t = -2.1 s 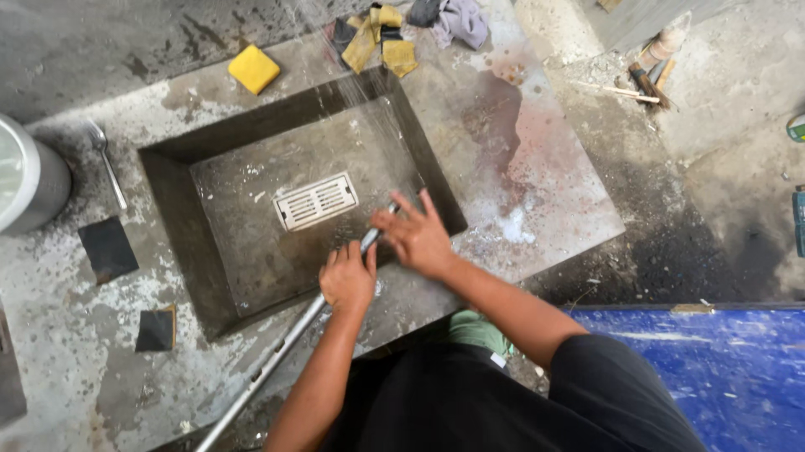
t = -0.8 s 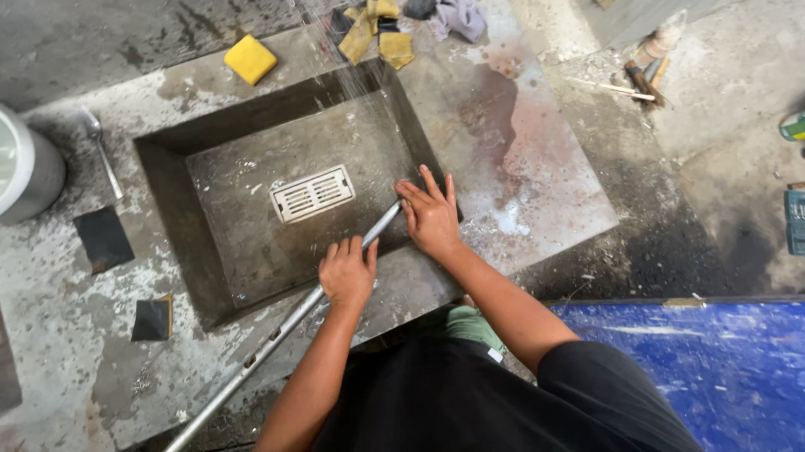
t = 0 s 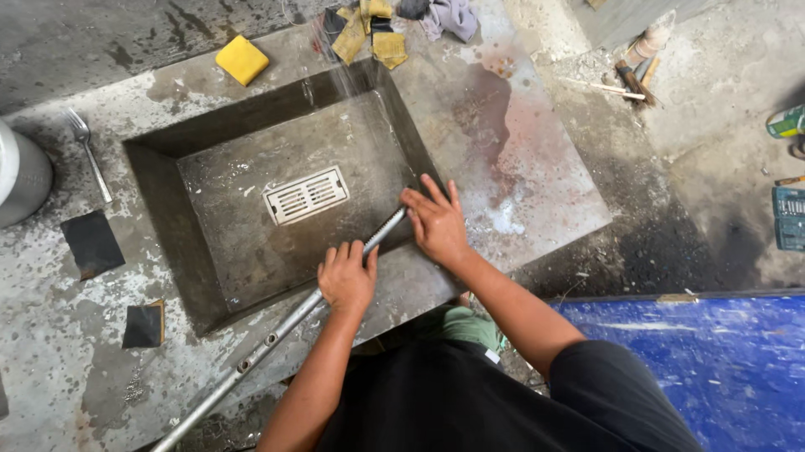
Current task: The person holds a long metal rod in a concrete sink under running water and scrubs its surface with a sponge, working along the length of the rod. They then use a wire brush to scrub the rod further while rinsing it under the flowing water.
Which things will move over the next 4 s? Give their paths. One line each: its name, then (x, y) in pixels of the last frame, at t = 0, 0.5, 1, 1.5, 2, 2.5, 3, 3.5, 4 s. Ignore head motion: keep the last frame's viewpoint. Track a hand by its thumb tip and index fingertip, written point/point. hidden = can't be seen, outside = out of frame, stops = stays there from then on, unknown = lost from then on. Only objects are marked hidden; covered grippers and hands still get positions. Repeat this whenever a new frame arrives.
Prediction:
long silver metal rod: (284, 328) (284, 327) (280, 328) (278, 320) (276, 321) (271, 318) (274, 316) (274, 312) (269, 317)
small yellow scrubbing pad: hidden (392, 216) (395, 200) (375, 205) (393, 187) (381, 187) (359, 212) hidden hidden
left hand: (376, 248)/(360, 255) (375, 249)/(360, 256) (372, 241)/(351, 250) (365, 233)/(344, 243) (365, 231)/(345, 244) (359, 226)/(341, 239) (358, 227)/(343, 240) (366, 235)/(343, 243) (364, 236)/(344, 243)
right hand: (411, 218)/(401, 203) (402, 230)/(390, 210) (404, 220)/(397, 195) (375, 221)/(362, 200) (391, 210)/(380, 188) (389, 209)/(377, 188) (372, 226)/(358, 205) (402, 204)/(395, 181) (381, 215)/(368, 194)

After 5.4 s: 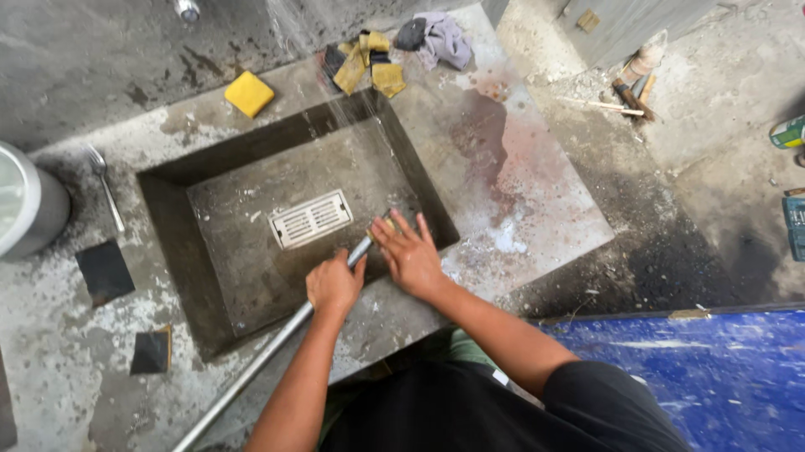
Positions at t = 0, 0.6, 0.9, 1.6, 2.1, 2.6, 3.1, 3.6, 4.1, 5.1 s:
long silver metal rod: (287, 330) (281, 336) (277, 338) (264, 343) (260, 347) (266, 338) (266, 336) (265, 338) stops
small yellow scrubbing pad: (384, 226) (380, 223) (384, 218) (397, 206) (393, 211) (389, 215) (385, 219) (381, 228) (385, 226) (364, 238)
right hand: (386, 245)/(373, 222) (394, 234)/(383, 215) (407, 210)/(403, 187) (389, 233)/(383, 209) (398, 227)/(389, 206) (400, 234)/(389, 216) (387, 247)/(371, 224) (388, 245)/(374, 221) (386, 251)/(373, 227) (374, 253)/(363, 227)

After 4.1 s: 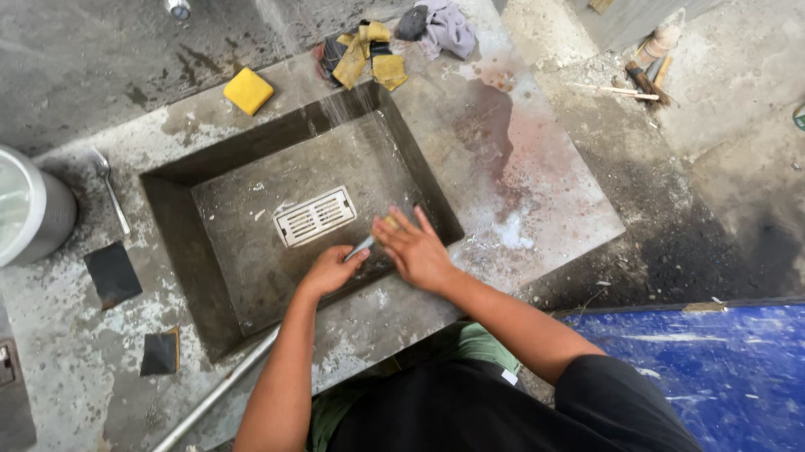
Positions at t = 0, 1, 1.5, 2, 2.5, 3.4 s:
small yellow scrubbing pad: (390, 222) (368, 235) (395, 208) (402, 208) hidden hidden
right hand: (391, 247)/(377, 223) (380, 250)/(367, 224) (404, 227)/(399, 200) (393, 233)/(388, 209) (422, 202)/(418, 184) (389, 227)/(379, 207)

